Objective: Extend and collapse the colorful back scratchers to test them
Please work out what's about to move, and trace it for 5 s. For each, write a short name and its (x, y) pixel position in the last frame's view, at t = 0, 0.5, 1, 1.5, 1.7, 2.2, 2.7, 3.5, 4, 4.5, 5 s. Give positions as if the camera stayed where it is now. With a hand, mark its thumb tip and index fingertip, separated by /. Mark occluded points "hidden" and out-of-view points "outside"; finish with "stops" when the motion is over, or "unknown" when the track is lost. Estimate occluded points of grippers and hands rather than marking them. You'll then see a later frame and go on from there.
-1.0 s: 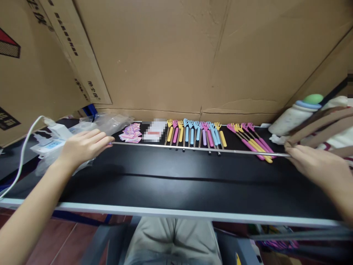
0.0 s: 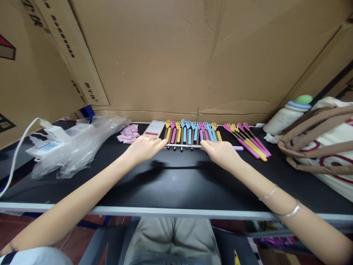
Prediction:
purple telescopic back scratcher: (190, 146) (196, 158) (193, 146) (194, 147) (194, 150) (191, 149) (195, 156) (192, 154) (195, 148) (194, 143) (191, 146)
left hand: (163, 144)/(158, 146) (173, 155)/(166, 157) (128, 142)/(122, 143) (114, 140)/(108, 143) (111, 143)/(107, 144) (140, 145)/(133, 146) (177, 155)/(171, 157) (176, 152)/(171, 153) (140, 143)/(133, 143) (112, 138)/(106, 139) (109, 141)/(109, 141)
right hand: (208, 146)/(206, 149) (199, 154)/(202, 158) (254, 148)/(257, 152) unknown

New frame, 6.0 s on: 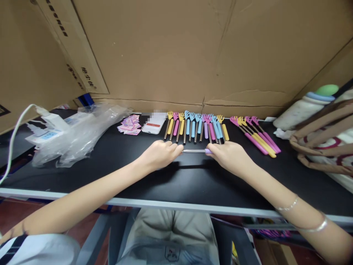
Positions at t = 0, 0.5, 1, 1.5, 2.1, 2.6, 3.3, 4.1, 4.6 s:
purple telescopic back scratcher: (197, 151) (194, 148) (198, 143) (195, 146) (194, 154) stops
left hand: (179, 149)/(175, 152) (179, 148)/(173, 150) (176, 142)/(173, 134) (168, 148)/(169, 139) (167, 157)/(166, 149) (167, 156)/(166, 147) (164, 154)/(164, 146) stops
right hand: (206, 151)/(214, 153) (204, 150)/(212, 152) (211, 148)/(211, 145) (213, 150)/(213, 144) (216, 157)/(214, 154) stops

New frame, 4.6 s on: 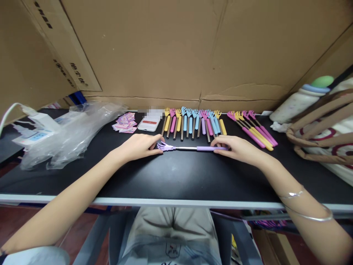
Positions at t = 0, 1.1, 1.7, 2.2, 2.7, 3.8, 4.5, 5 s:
purple telescopic back scratcher: (192, 148) (218, 114) (243, 130) (241, 129) (241, 129) (244, 130) stops
right hand: (215, 151)/(213, 149) (221, 120)/(221, 118) (238, 128)/(240, 126) (235, 127)/(237, 126) (237, 127)/(238, 125) (241, 126)/(241, 124) (222, 125)/(224, 124) (226, 130)/(225, 127)

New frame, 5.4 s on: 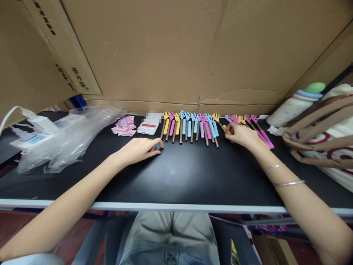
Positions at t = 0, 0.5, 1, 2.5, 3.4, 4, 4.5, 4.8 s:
metal scratcher rod with yellow claw: (223, 129) (231, 126) (234, 117) (172, 144) (171, 139) stops
yellow scratcher handle grip: (227, 131) (236, 129) (245, 118) (204, 135) (210, 138) stops
left hand: (159, 151)/(160, 148) (158, 150)/(160, 147) (158, 149)/(160, 146) (165, 144)/(164, 144) (160, 140)/(163, 138) stops
right hand: (226, 134)/(229, 132) (233, 132)/(235, 126) (240, 118)/(245, 117) (202, 137)/(202, 133) (206, 140)/(204, 137) (206, 144)/(204, 141) stops

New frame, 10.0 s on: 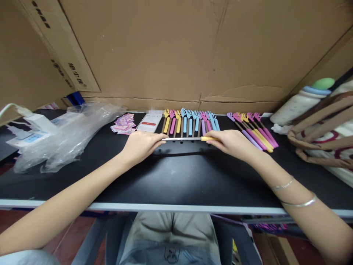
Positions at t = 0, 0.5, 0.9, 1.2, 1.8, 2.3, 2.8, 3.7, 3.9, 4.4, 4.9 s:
metal scratcher rod with yellow claw: (175, 139) (175, 140) (176, 140) (176, 140) (176, 137) (176, 141) (175, 137) (176, 135) (176, 135) (176, 135) (175, 131)
left hand: (165, 140)/(164, 137) (166, 142)/(166, 141) (166, 143)/(168, 144) (166, 143)/(167, 142) (163, 138)/(166, 134) (164, 139)/(167, 135) (163, 136)/(168, 132) (155, 126)/(158, 129) (154, 126)/(157, 129) (158, 129)/(158, 129) (157, 130)/(161, 123)
right hand: (206, 141)/(206, 140) (208, 140)/(206, 138) (209, 138)/(207, 135) (209, 139)/(206, 135) (208, 139)/(205, 138) (204, 144)/(205, 151) (205, 142)/(205, 145) (208, 141)/(208, 145) (208, 141)/(208, 148) (208, 140)/(207, 148) (207, 139)/(207, 145)

